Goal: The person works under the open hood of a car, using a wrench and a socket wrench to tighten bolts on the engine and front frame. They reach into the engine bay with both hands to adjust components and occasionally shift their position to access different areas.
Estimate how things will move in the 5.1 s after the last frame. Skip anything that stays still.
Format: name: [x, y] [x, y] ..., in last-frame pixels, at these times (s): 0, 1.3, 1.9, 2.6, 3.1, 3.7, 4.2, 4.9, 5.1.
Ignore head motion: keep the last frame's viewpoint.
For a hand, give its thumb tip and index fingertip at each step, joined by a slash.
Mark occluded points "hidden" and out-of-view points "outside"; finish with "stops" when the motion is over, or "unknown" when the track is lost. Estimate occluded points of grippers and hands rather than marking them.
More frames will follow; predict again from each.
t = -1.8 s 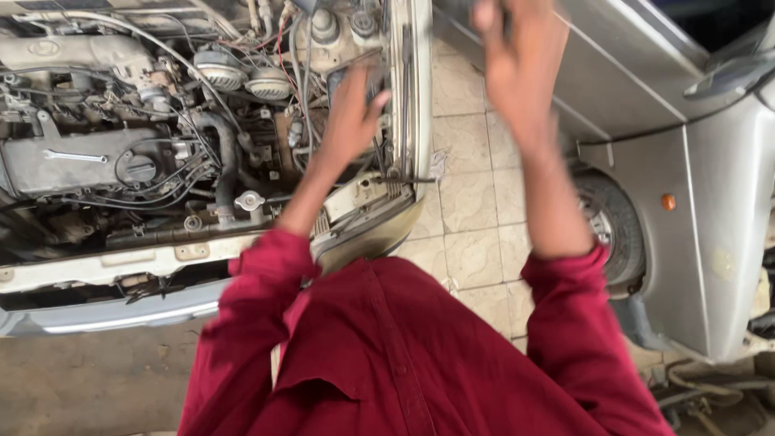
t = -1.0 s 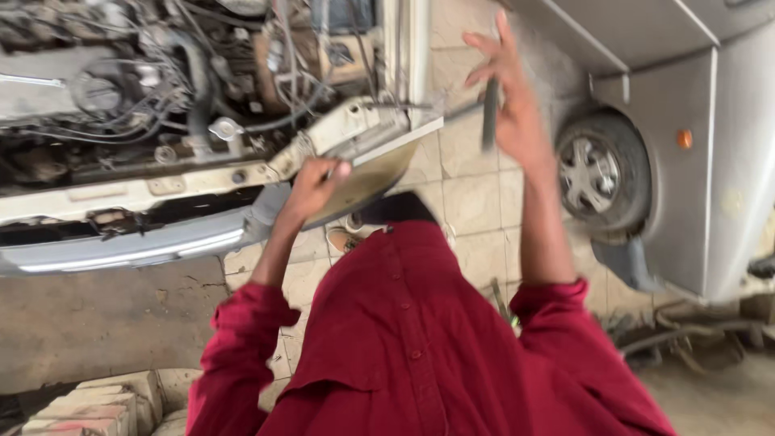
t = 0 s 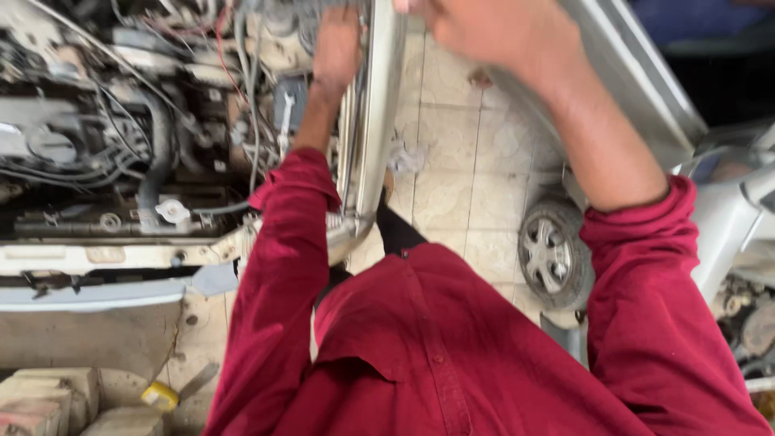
T-handle socket wrench: hidden outside [367, 15] [355, 16] outside outside [368, 5] [335, 9] outside
left hand: [362, 27]/[363, 9] [360, 18]/outside [360, 13]/outside [364, 13]/outside [365, 15]/outside [360, 11]/outside [360, 17]/outside [360, 14]/[364, 4] [359, 13]/outside
right hand: [405, 5]/outside [413, 5]/outside [356, 22]/outside [365, 3]/outside outside outside unknown

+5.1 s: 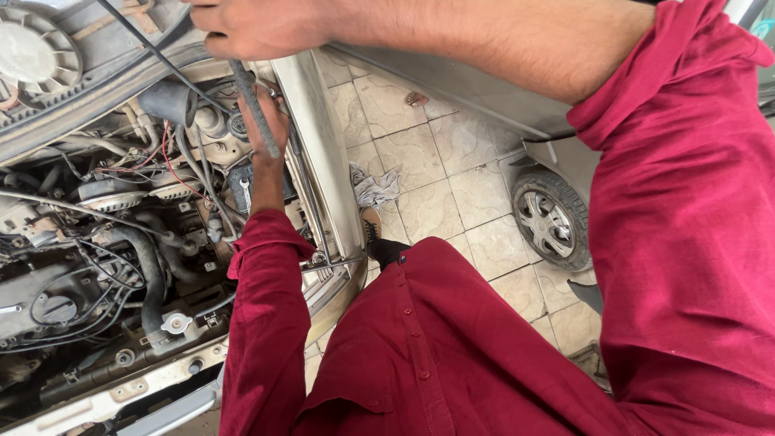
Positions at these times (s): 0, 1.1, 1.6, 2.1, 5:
T-handle socket wrench: [246, 87] [332, 177] [339, 135] [276, 100] [234, 75]
right hand: [245, 45]/[232, 35] [327, 167]/[319, 160] [353, 157]/[337, 154] [277, 90]/[296, 105] [262, 70]/[233, 74]

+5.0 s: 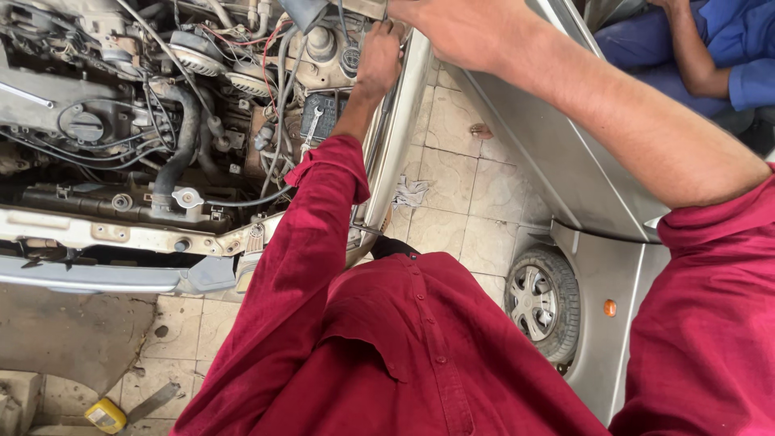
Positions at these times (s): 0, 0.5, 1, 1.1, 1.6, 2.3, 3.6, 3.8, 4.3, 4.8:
T-handle socket wrench: [387, 12] [417, 11] [417, 17] [418, 21] [402, 9] outside outside outside outside outside
left hand: [405, 44]/[408, 18] [401, 48]/[410, 19] [401, 47]/[406, 23] [401, 44]/[407, 21] [405, 45]/[406, 26] [401, 45]/[412, 13] [399, 48]/[413, 36] [398, 47]/[413, 26] [400, 50]/[403, 26] [402, 49]/[404, 21]
right hand: [429, 18]/[401, 8] outside [467, 4]/outside [462, 6]/outside outside [428, 21]/outside [406, 33]/[382, 3] [412, 23]/[393, 4] outside [440, 4]/outside

